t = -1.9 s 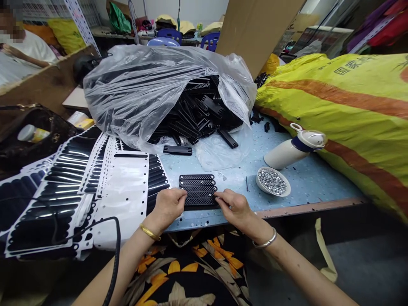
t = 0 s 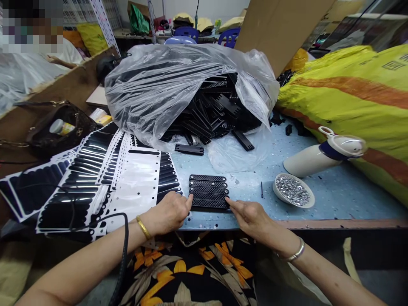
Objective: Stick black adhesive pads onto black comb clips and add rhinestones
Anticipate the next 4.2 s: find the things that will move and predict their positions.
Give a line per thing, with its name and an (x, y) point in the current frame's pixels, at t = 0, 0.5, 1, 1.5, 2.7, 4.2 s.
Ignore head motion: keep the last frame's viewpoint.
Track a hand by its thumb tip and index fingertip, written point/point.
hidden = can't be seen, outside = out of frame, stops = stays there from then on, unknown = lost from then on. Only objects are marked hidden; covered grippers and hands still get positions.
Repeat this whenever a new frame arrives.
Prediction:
small silver rhinestone: (213, 184) (213, 182) (192, 202) hidden (192, 196) (192, 196)
right hand: (235, 207)/(222, 201) (216, 185)/(214, 186) (196, 202)/(195, 207) (211, 206)/(206, 204) (221, 216)/(213, 207) (226, 208)/(224, 209)

